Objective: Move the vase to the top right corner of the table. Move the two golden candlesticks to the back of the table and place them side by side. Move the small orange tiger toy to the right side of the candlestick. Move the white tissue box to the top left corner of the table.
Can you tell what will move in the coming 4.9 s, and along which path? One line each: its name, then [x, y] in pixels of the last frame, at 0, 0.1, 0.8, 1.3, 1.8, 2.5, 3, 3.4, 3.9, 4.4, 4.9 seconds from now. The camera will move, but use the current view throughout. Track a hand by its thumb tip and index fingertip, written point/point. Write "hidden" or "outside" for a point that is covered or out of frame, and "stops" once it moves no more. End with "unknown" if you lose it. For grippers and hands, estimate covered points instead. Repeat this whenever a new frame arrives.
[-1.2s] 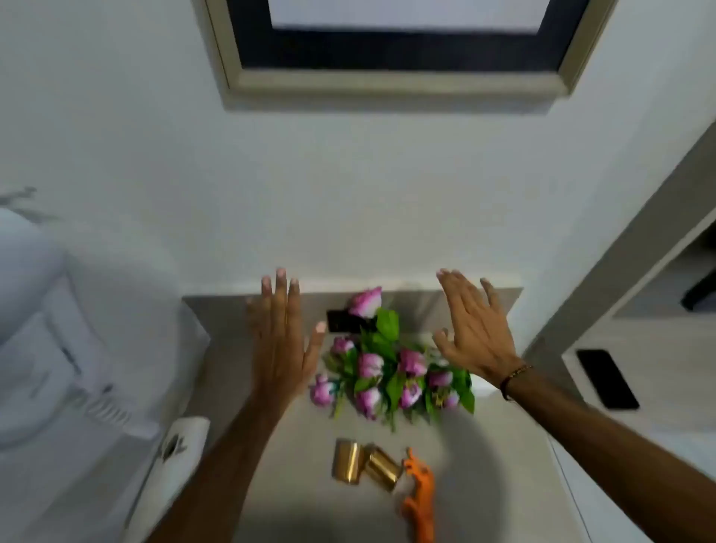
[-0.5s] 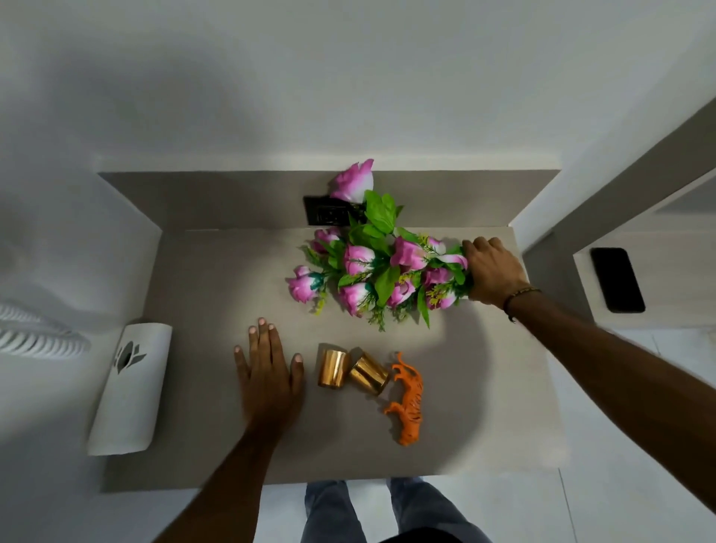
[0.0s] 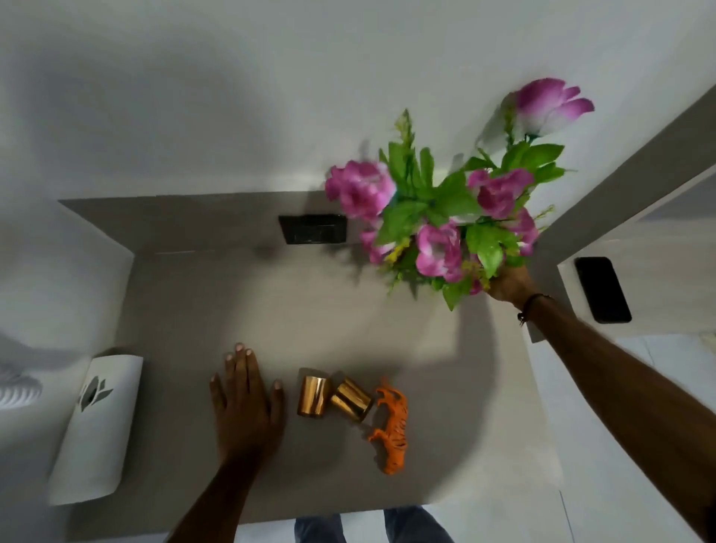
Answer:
vase of pink artificial flowers: [459, 218] [464, 220] [498, 232] stops
golden candle holder: [313, 395] [313, 395] [313, 395] [309, 379] [287, 265] [292, 253] stops
golden candle holder: [351, 400] [351, 400] [351, 400] [342, 387] [347, 257] stops
orange tiger toy: [394, 428] [394, 428] [394, 428] [394, 428] [394, 428] [394, 428] [383, 403] [389, 272] [392, 279] stops
white tissue box with leaf emblem: [97, 428] [97, 428] [97, 428] [97, 428] [97, 428] [97, 428] [97, 428] [97, 428] [97, 428] [120, 419] [162, 340]

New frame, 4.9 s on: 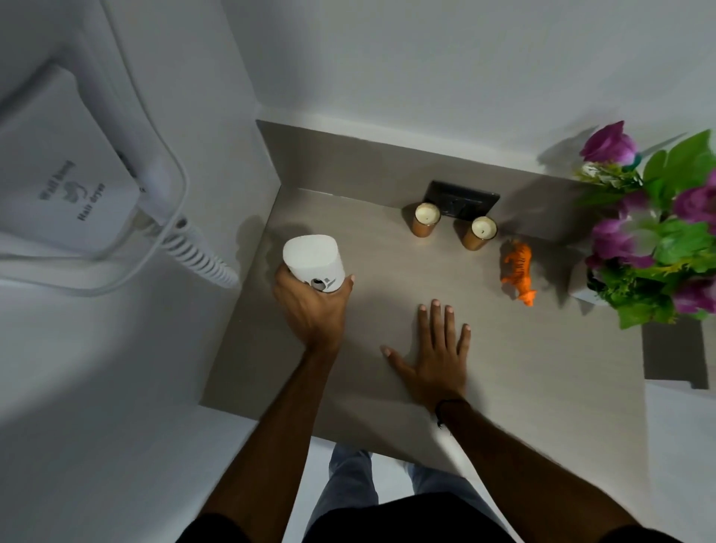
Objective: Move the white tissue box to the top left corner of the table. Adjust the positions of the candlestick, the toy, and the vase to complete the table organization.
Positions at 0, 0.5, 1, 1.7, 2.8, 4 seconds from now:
white tissue box with leaf emblem: [315, 266] [322, 273] [285, 178] [277, 169] stops
left hand: [359, 280]/[290, 267] [328, 310]/[304, 283] [298, 216]/[274, 198] [351, 246]/[350, 239] [423, 314]/[406, 280] [422, 322]/[408, 285]
right hand: [389, 348]/[428, 307] [354, 298]/[345, 284] [321, 213]/[306, 194] [401, 249]/[404, 240] [515, 269]/[529, 260] [580, 294]/[605, 299]

